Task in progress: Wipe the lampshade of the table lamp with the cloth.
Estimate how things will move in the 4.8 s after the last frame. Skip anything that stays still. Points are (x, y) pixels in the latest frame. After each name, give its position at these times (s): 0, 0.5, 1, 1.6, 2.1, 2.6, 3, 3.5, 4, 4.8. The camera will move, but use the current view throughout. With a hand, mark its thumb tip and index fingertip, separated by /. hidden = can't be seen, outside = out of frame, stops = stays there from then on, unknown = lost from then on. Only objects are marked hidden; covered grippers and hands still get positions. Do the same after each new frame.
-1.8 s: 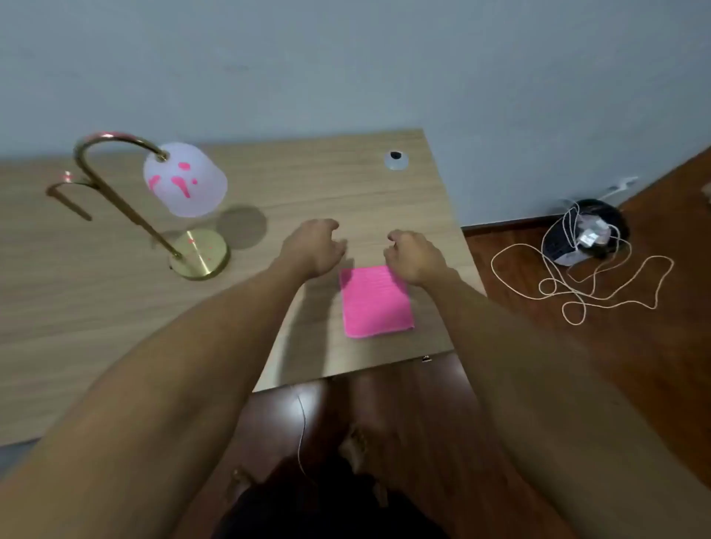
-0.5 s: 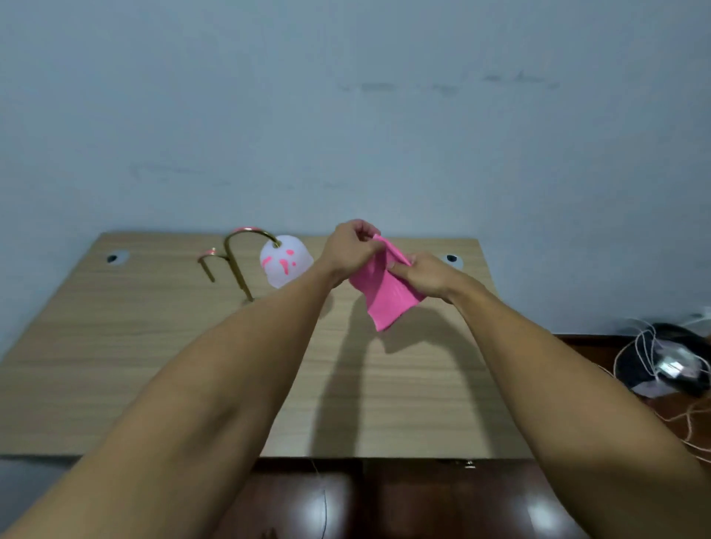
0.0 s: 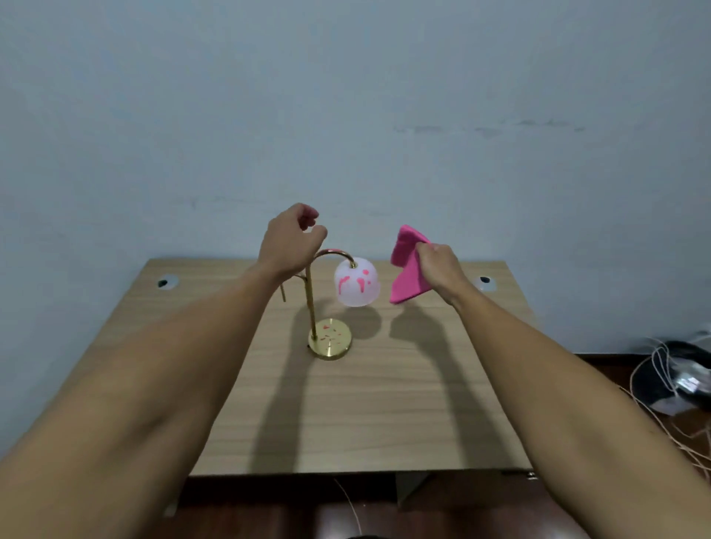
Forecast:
pink cloth: (408, 267) (348, 262) (360, 270) (358, 265) (356, 269) (355, 277) (357, 276) (353, 276) (357, 284) (365, 333)
left hand: (319, 229)/(317, 220) (315, 269)/(313, 261) (310, 265)/(314, 270) stops
right hand: (421, 246)/(412, 261) (352, 270)/(350, 252) (352, 284)/(373, 264) (351, 272)/(370, 255) (345, 278)/(366, 258) (337, 287)/(357, 265) (341, 287)/(359, 264) (348, 291)/(359, 268) (356, 293)/(371, 271) (393, 315)/(378, 323)

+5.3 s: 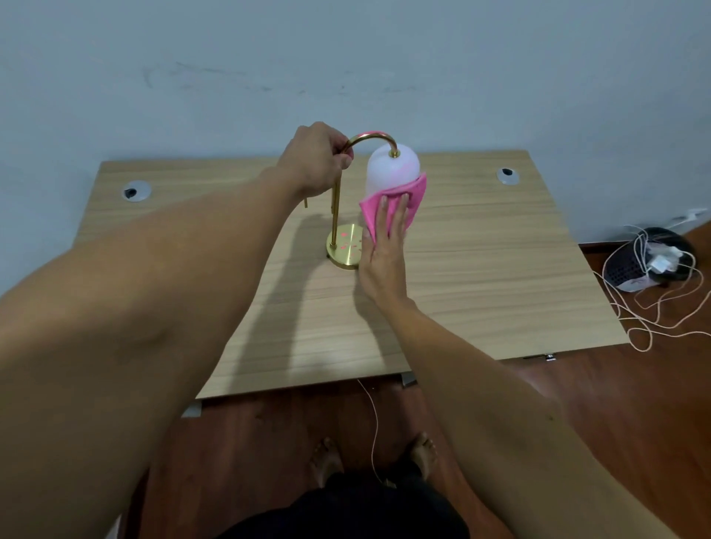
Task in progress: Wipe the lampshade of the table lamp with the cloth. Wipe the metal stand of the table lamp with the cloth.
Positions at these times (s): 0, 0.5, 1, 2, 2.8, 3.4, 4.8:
pink cloth: (392, 207) (438, 172) (400, 220) (410, 262) (410, 221) (396, 225) (374, 125)
left hand: (342, 156)/(348, 164) (342, 157)/(349, 164) (341, 158)/(349, 164) (342, 158)/(349, 164) (341, 156)/(349, 163) (342, 158)/(350, 164) (309, 196)/(310, 200)
right hand: (370, 228)/(387, 197) (412, 176)/(426, 163) (379, 249)/(383, 218) (422, 242)/(405, 248) (440, 196)/(415, 206) (383, 246)/(392, 224) (365, 129)/(367, 138)

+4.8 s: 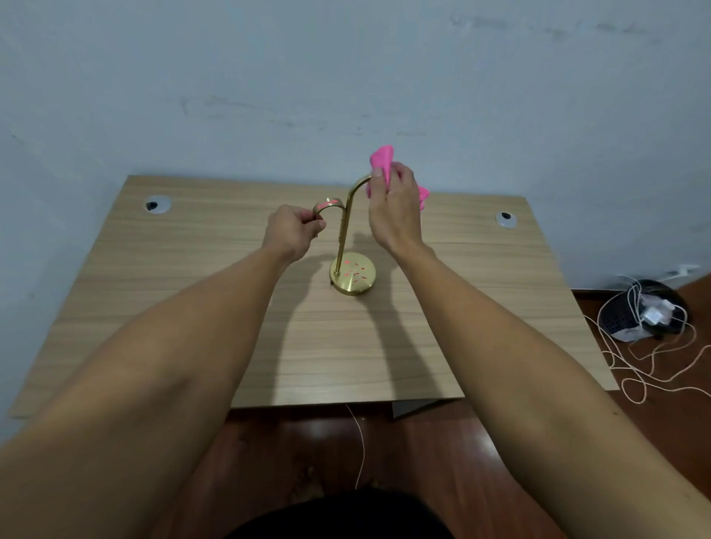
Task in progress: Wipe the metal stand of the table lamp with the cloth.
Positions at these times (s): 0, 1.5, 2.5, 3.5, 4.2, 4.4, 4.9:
pink cloth: (386, 167) (374, 188) (375, 196) (350, 193) (350, 195) (375, 192) (355, 230)
right hand: (378, 170)/(378, 177) (359, 205)/(369, 172) (405, 178)/(382, 185) (348, 213)/(341, 200) (349, 210)/(338, 201) (387, 183)/(371, 199) (363, 223)/(352, 233)

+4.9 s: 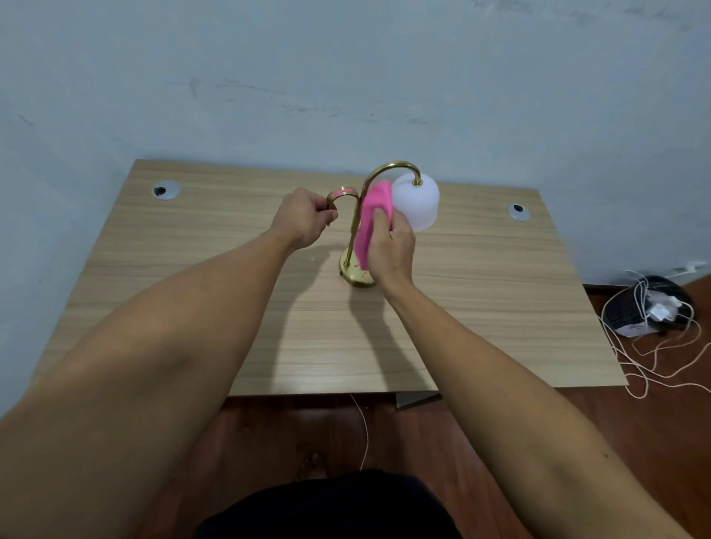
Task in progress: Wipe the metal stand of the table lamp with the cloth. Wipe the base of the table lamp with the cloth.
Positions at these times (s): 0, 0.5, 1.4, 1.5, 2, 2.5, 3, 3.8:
pink cloth: (373, 219) (337, 195) (336, 205) (341, 200) (349, 219) (342, 204) (389, 279) (370, 231)
left hand: (332, 213)/(333, 219) (321, 223)/(322, 231) (323, 228)/(322, 229) (325, 227)/(329, 223) (332, 225)/(332, 220) (329, 230)/(333, 224) (332, 220)/(331, 220) (364, 212)/(361, 219)
right hand: (381, 212)/(370, 222) (331, 232)/(327, 199) (340, 231)/(333, 202) (345, 227)/(342, 197) (362, 237)/(349, 215) (346, 232)/(335, 201) (411, 266)/(392, 253) (366, 235)/(358, 239)

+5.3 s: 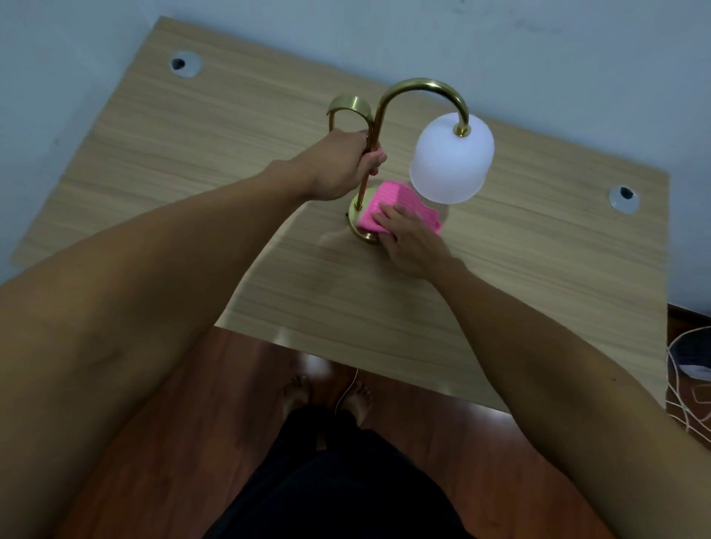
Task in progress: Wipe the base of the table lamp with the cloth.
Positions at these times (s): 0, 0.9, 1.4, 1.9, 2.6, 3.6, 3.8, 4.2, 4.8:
pink cloth: (399, 209) (390, 221) (406, 213) (392, 238) (364, 230) (403, 225) (367, 237) (345, 211) (413, 208)
right hand: (384, 231)/(376, 213) (376, 252)/(366, 232) (383, 226)/(386, 205) (414, 229)/(398, 237) (341, 248)/(353, 222) (387, 239)/(399, 220) (333, 254)/(350, 243) (348, 237)/(348, 215) (421, 210)/(416, 197)

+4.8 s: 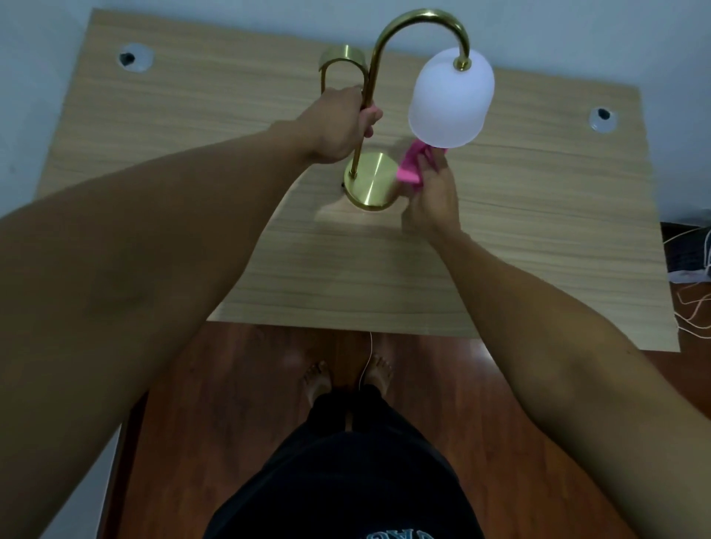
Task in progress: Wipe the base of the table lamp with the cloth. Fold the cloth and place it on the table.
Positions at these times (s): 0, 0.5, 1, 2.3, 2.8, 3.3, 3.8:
pink cloth: (413, 163) (369, 203) (380, 200) (386, 223) (493, 239) (547, 265) (541, 273)
left hand: (377, 104)/(370, 117) (375, 105)/(370, 117) (374, 105)/(369, 116) (350, 187)/(365, 226) (461, 213)/(468, 215) (526, 241)/(519, 245) (523, 250)/(513, 250)
right hand: (422, 164)/(414, 152) (348, 227)/(356, 204) (381, 210)/(377, 201) (405, 210)/(391, 204) (529, 221)/(513, 225) (581, 256)/(572, 248) (574, 265)/(569, 257)

